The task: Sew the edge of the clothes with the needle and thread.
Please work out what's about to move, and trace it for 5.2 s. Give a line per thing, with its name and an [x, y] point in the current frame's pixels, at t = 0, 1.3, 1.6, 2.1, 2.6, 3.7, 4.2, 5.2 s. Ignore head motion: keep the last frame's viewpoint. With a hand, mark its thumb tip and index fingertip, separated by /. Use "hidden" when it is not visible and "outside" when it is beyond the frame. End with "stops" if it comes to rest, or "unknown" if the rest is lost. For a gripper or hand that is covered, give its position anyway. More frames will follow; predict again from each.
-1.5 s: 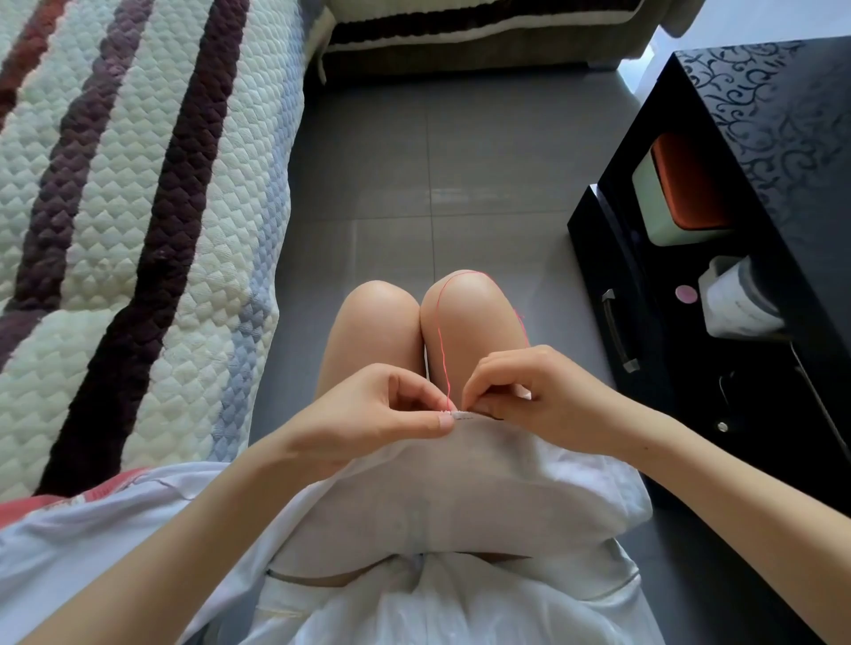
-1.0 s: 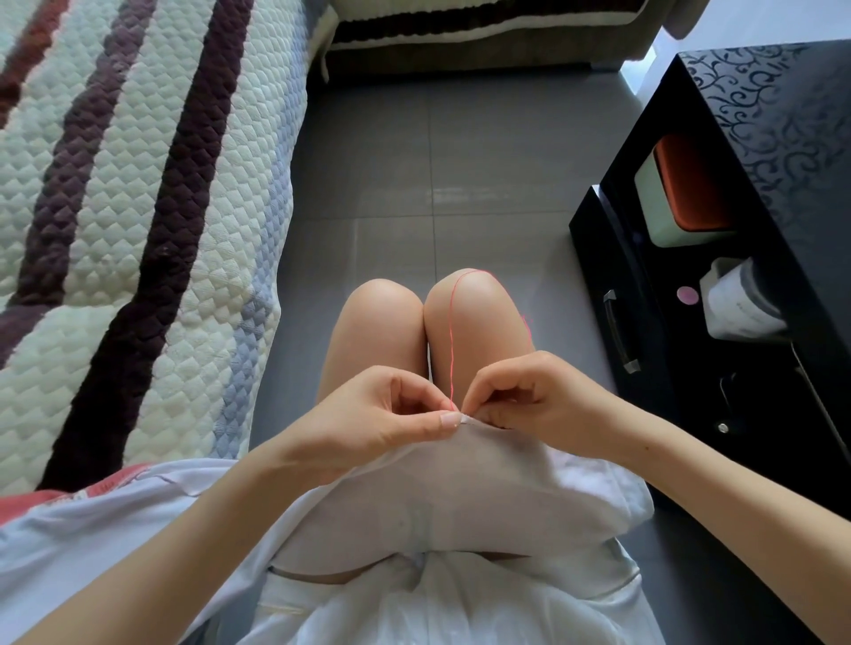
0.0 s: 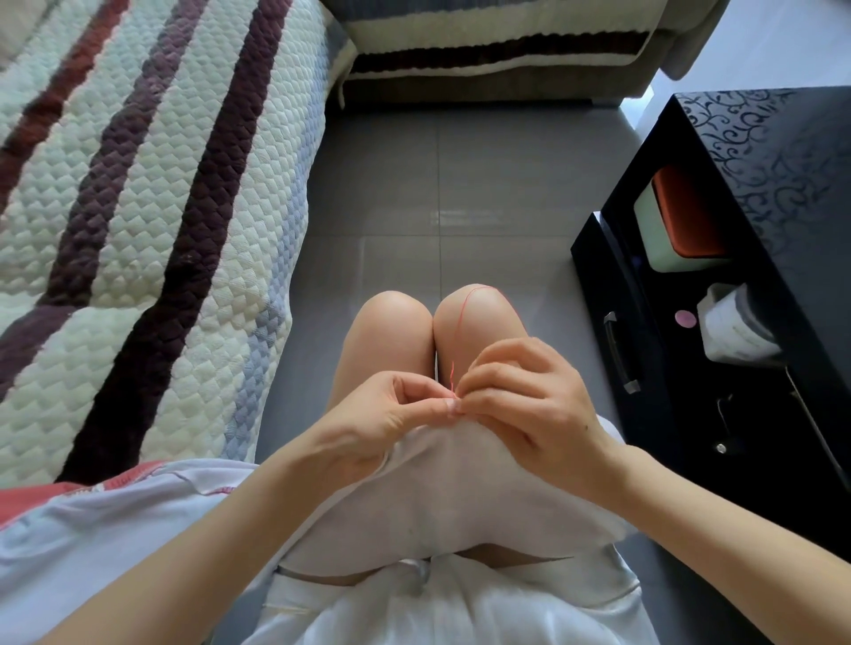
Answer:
white garment with pink trim: [439, 495] [442, 478] [442, 478] [451, 478] [444, 491] [448, 489] [451, 483] [455, 479]
sewing needle with red thread: [456, 398] [463, 257] [463, 266] [581, 174] [483, 284] [538, 216] [491, 394] [489, 405]
left hand: [462, 411]/[470, 417] [465, 246]/[454, 272] [480, 255]/[465, 276] [474, 402]/[466, 408] [464, 436]/[456, 440] [495, 434]/[489, 435] [489, 432]/[483, 427] [490, 423]/[493, 423]
right hand: [467, 387]/[459, 398] [481, 312]/[477, 318] [484, 317]/[470, 298] [580, 153]/[562, 169] [486, 289]/[479, 287] [532, 218]/[538, 226] [500, 381]/[506, 392] [490, 393]/[498, 410]

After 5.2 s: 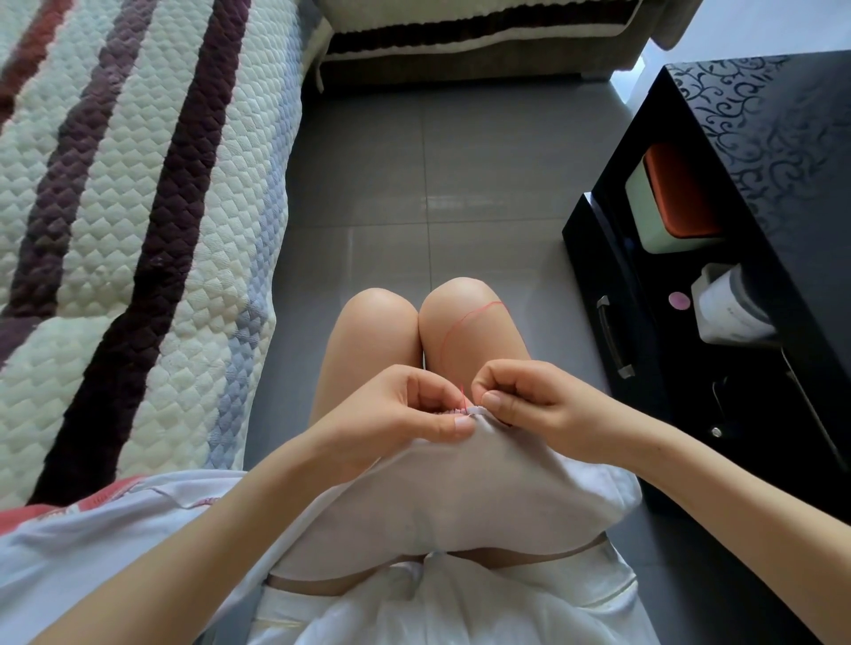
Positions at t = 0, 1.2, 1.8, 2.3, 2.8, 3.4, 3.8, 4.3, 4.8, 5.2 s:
sewing needle with red thread: [475, 410] [461, 406] [462, 384] [471, 294] [465, 287] [628, 46] [473, 357] [503, 325] [513, 269] [478, 388]
left hand: [475, 431]/[478, 431] [472, 412]/[476, 411] [472, 388]/[467, 382] [472, 291]/[474, 302] [450, 277]/[459, 287] [475, 413]/[468, 420] [468, 406]/[465, 412] [481, 412]/[477, 416] [480, 421]/[477, 427] [476, 421]/[478, 421]
right hand: [476, 397]/[485, 415] [460, 403]/[458, 408] [505, 328]/[503, 347] [496, 328]/[484, 339] [476, 321]/[471, 304] [636, 47]/[631, 43] [477, 366]/[461, 354] [493, 332]/[501, 337] [514, 272]/[514, 282] [491, 383]/[485, 394]

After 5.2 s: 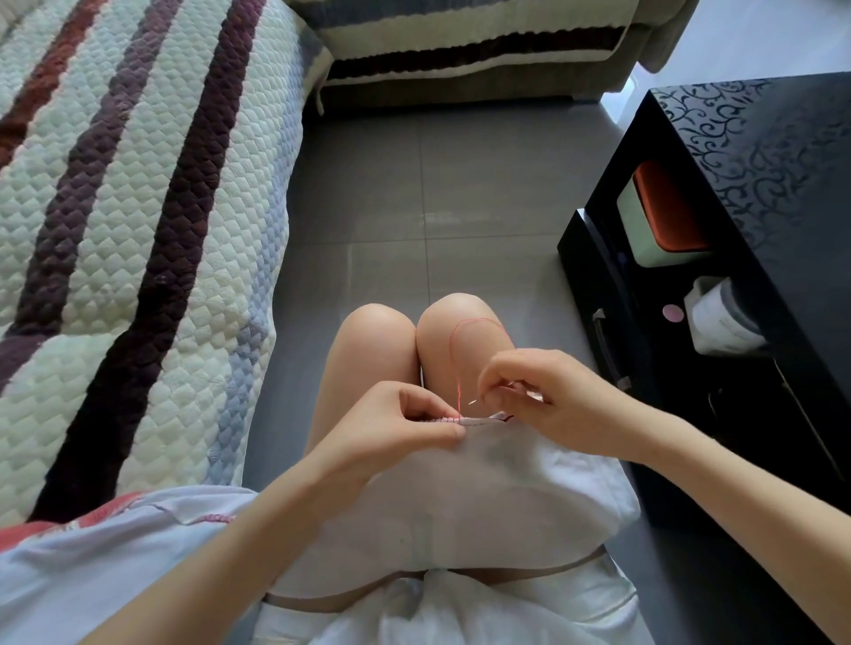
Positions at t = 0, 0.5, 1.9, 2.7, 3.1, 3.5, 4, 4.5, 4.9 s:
sewing needle with red thread: [475, 400] [476, 420] [483, 415] [461, 410] [473, 398] [438, 333] [492, 285] [527, 268] [594, 171]
left hand: [473, 433]/[475, 433] [479, 429]/[482, 435] [484, 422]/[489, 435] [472, 407]/[479, 416] [470, 397]/[473, 406] [435, 329]/[438, 339] [498, 267]/[509, 300] [493, 422]/[473, 401] [479, 445]/[470, 446]
right hand: [487, 396]/[482, 406] [487, 408]/[476, 425] [499, 411]/[483, 423] [474, 403]/[463, 409] [490, 380]/[487, 387] [548, 292]/[536, 308] [485, 347]/[468, 330] [533, 267]/[519, 270] [610, 139]/[590, 148]

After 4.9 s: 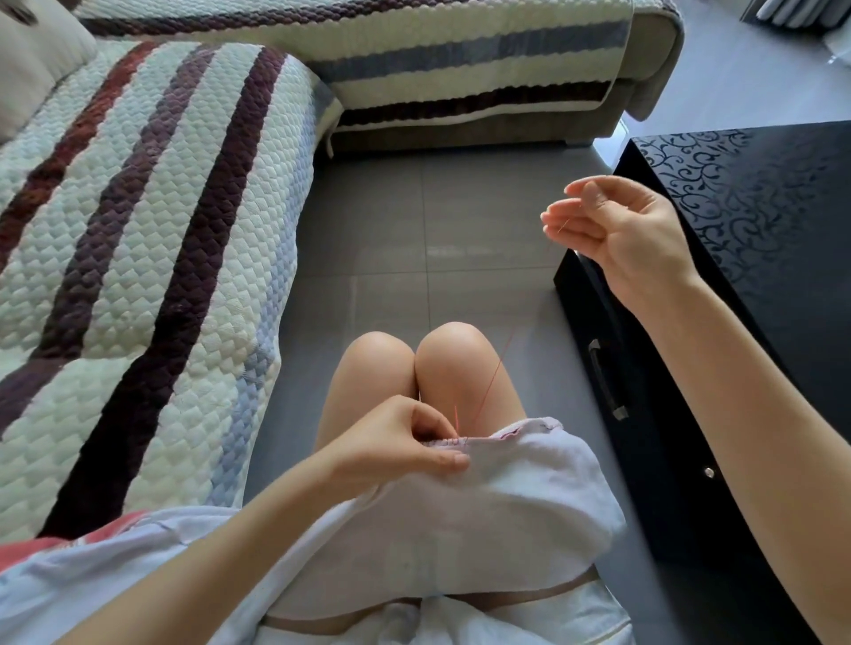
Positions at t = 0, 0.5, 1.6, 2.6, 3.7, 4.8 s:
white garment with pink trim: [439, 525] [438, 515] [432, 516] [434, 518] [419, 504] [407, 491]
sewing needle with red thread: [572, 213] [486, 389] [534, 260] [536, 419] [510, 381] [437, 415]
left hand: [470, 464]/[461, 465] [456, 441]/[444, 452] [467, 452]/[457, 456] [409, 491]/[400, 474] [437, 426]/[428, 433] [423, 416]/[434, 419]
right hand: [584, 186]/[567, 192] [478, 399]/[451, 376] [533, 259]/[536, 262] [519, 460]/[530, 435] [504, 388]/[508, 389] [447, 411]/[436, 425]

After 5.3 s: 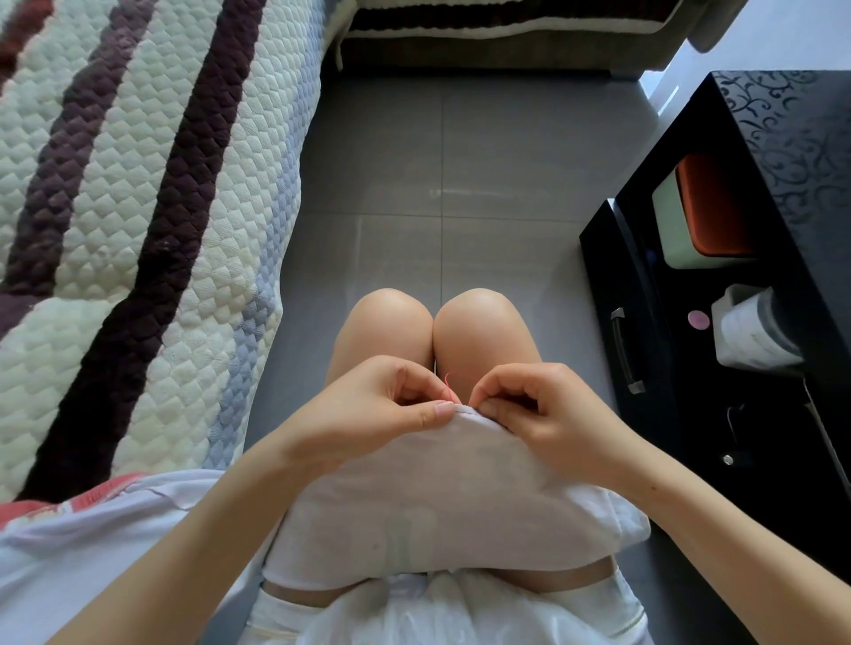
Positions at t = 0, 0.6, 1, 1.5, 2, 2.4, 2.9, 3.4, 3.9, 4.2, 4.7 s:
white garment with pink trim: [432, 499] [427, 498] [428, 497] [430, 501] [431, 504] [430, 515] [430, 516] [428, 512] [428, 515] [429, 517] [432, 509]
sewing needle with red thread: [467, 406] [465, 402] [467, 401] [469, 403] [480, 406] [472, 411] [480, 421] [479, 418] [478, 422] [476, 424] [476, 404]
left hand: [455, 406]/[466, 417] [456, 404]/[465, 414] [458, 402]/[467, 411] [464, 407]/[473, 417] [467, 413]/[470, 428] [459, 418]/[466, 428] [461, 417]/[467, 432] [461, 417]/[470, 429] [464, 420]/[474, 437] [479, 421]/[483, 441] [470, 410]/[482, 417]
right hand: [478, 401]/[467, 417] [473, 399]/[464, 414] [478, 397]/[466, 412] [472, 399]/[466, 415] [485, 406]/[478, 415] [480, 407]/[475, 420] [488, 421]/[481, 431] [488, 417]/[481, 431] [486, 421]/[480, 433] [483, 423]/[476, 436] [489, 397]/[472, 404]

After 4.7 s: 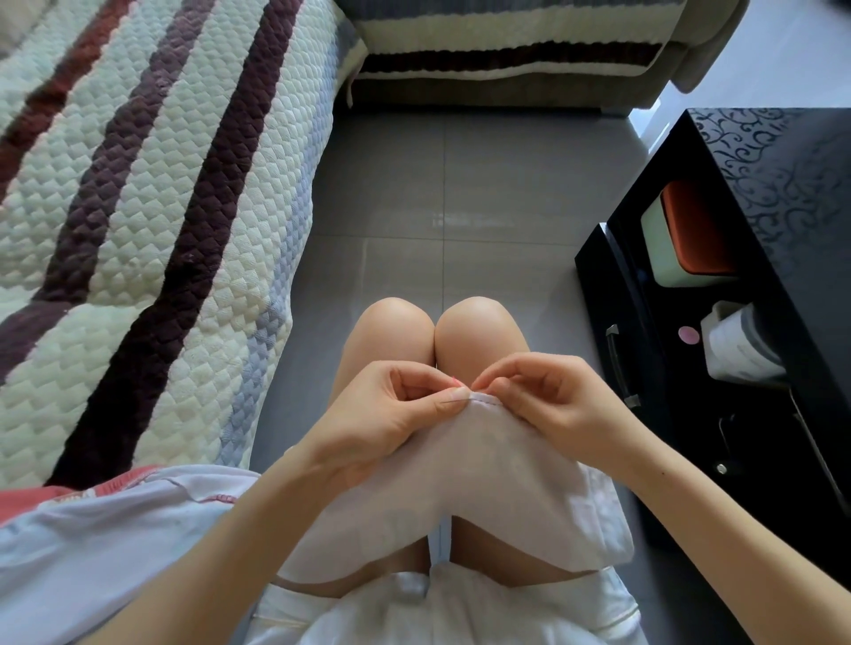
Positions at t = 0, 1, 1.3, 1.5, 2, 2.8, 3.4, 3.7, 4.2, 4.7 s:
white garment with pink trim: [432, 479] [444, 488] [452, 488] [452, 488] [459, 488] [455, 478] [448, 489] [448, 484] [458, 477] [457, 475]
sewing needle with red thread: [472, 392] [483, 386] [489, 300] [521, 299] [547, 293] [482, 374] [498, 329] [493, 351] [480, 395] [480, 398]
left hand: [467, 393]/[478, 401] [480, 381]/[487, 390] [487, 306]/[489, 317] [522, 296]/[534, 307] [511, 392]/[491, 383] [484, 406]/[485, 405] [479, 404]/[475, 412] [474, 409]/[473, 411] [483, 409]/[479, 410] [476, 409]/[480, 412]
right hand: [485, 386]/[469, 392] [585, 331]/[585, 346] [559, 311]/[555, 322] [515, 332]/[509, 339] [553, 291]/[545, 301] [507, 380]/[478, 376] [497, 327]/[518, 337] [499, 351]/[499, 356] [490, 387]/[479, 395] [491, 388]/[476, 397]

